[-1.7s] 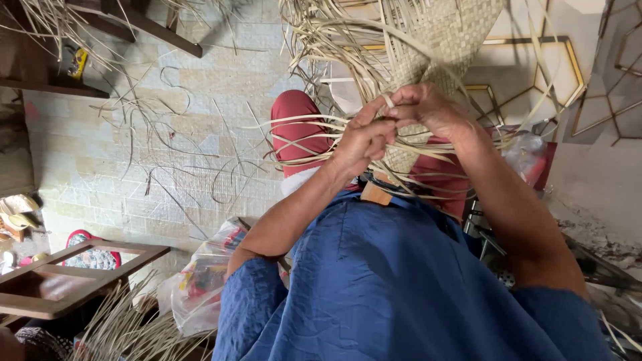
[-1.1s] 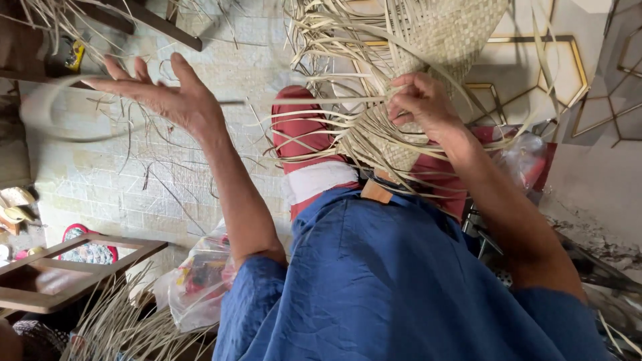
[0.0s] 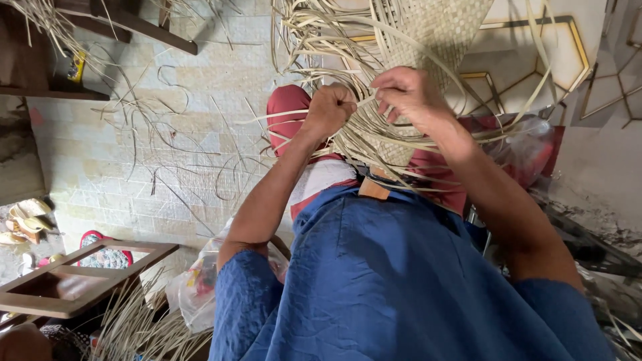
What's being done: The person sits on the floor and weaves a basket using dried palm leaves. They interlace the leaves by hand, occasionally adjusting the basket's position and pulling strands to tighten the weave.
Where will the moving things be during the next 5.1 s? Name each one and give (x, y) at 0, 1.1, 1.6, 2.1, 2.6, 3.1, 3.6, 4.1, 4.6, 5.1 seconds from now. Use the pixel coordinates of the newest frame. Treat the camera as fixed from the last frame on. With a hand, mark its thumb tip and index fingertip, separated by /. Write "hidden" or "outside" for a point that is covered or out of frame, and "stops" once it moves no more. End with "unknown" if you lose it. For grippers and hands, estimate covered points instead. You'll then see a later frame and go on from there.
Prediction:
left hand: (357, 106)/(354, 108) (359, 107)/(357, 109) (359, 114)/(353, 111) (354, 106)/(347, 115) (361, 102)/(349, 111) (366, 103)/(351, 112) (363, 105)/(344, 109) (371, 100)/(357, 112) (370, 99)/(353, 107) (373, 105)/(360, 110)
right hand: (380, 95)/(373, 86) (369, 116)/(370, 118) (365, 90)/(354, 89) (364, 100)/(372, 106) (377, 106)/(384, 113) (367, 105)/(372, 102) (366, 86)/(372, 96) (369, 102)/(380, 96) (378, 112)/(396, 113) (377, 80)/(385, 82)

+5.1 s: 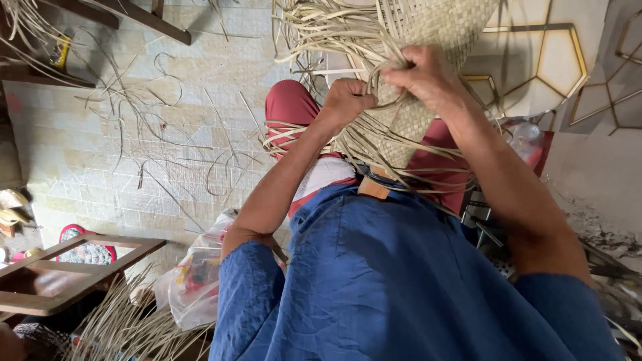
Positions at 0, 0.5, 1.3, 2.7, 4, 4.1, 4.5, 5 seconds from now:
left hand: (377, 102)/(364, 106) (376, 95)/(356, 103) (380, 101)/(376, 100) outside/(311, 19) (378, 102)/(373, 93) (374, 102)/(361, 94) (382, 99)/(367, 99) (382, 100)/(366, 100)
right hand: (385, 77)/(393, 79) (374, 76)/(380, 80) (571, 81)/(576, 74) (438, 127)/(454, 139) (399, 80)/(396, 76) (398, 79)/(396, 75) (401, 77)/(398, 73) (403, 76)/(398, 72)

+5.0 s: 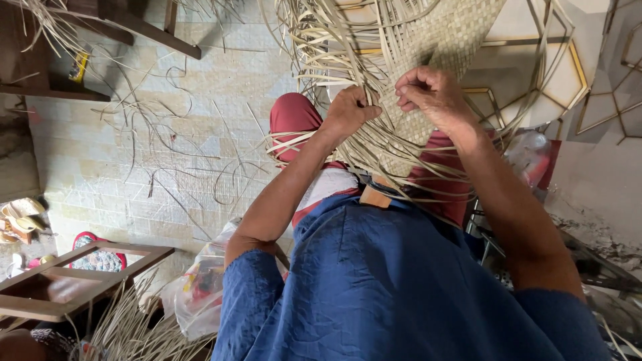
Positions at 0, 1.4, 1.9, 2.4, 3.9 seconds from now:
partly woven palm-leaf basket: (421, 64) (424, 65) (411, 82) (393, 100) (435, 105)
left hand: (382, 112)/(367, 111) (367, 120)/(377, 78) (304, 162)/(302, 159) (378, 214)/(371, 192) (349, 251)/(350, 233)
right hand: (402, 89)/(397, 85) (387, 108)/(388, 97) (438, 42)/outside (427, 28)/outside (453, 86)/(493, 62)

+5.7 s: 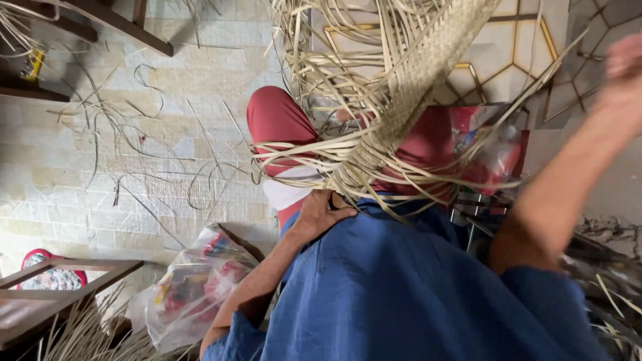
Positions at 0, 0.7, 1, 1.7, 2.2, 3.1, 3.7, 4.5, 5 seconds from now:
partly woven palm-leaf basket: (406, 88) (401, 74) (405, 67) (425, 56) (431, 60) (397, 63) (394, 60) (395, 66) (392, 58)
left hand: (359, 210)/(337, 200) (360, 210)/(359, 181) (355, 210)/(344, 198) (337, 122)/(356, 118) (345, 101)/(351, 99) (331, 95)/(327, 100) (332, 102)/(327, 109) (337, 99)/(332, 108) (321, 100)/(329, 107)

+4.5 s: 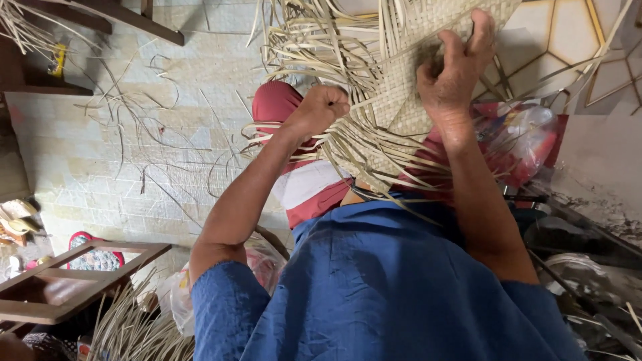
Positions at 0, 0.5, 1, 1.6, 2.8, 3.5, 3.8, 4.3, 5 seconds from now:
left hand: (349, 107)/(343, 117) (332, 109)/(340, 118) (351, 111)/(345, 117) (353, 110)/(350, 112) (359, 105)/(344, 117) (358, 105)/(343, 117) (361, 107)/(345, 117) (362, 110)/(346, 117) (368, 102)/(348, 115)
right hand: (434, 63)/(440, 41) (343, 94)/(351, 108) (352, 129)/(355, 129) (354, 125)/(361, 126) (347, 115)/(363, 118) (362, 120)/(372, 130) (362, 121)/(370, 124) (363, 76)/(371, 83) (373, 102)/(385, 116)

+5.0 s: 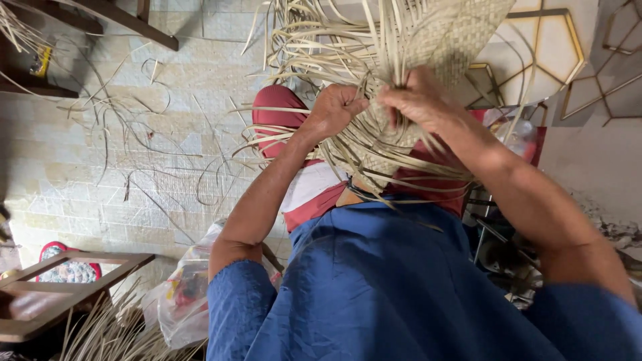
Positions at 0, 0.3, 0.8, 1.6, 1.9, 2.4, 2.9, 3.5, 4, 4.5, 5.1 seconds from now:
left hand: (369, 101)/(350, 113) (369, 104)/(352, 111) (369, 108)/(348, 111) (369, 100)/(351, 112) (369, 96)/(355, 111) (372, 102)/(365, 110) (375, 99)/(361, 109) outside/(329, 8) (370, 90)/(346, 98) (379, 98)/(365, 94) (360, 86)/(348, 88)
right hand: (377, 98)/(388, 112) (376, 117)/(388, 123) (381, 68)/(372, 67) (369, 90)/(373, 89) (372, 110)/(376, 114) (486, 86)/(502, 79) (371, 150)/(373, 138) (390, 153)/(385, 136) (387, 177)/(392, 177) (381, 102)/(366, 88) (382, 98)/(376, 94)

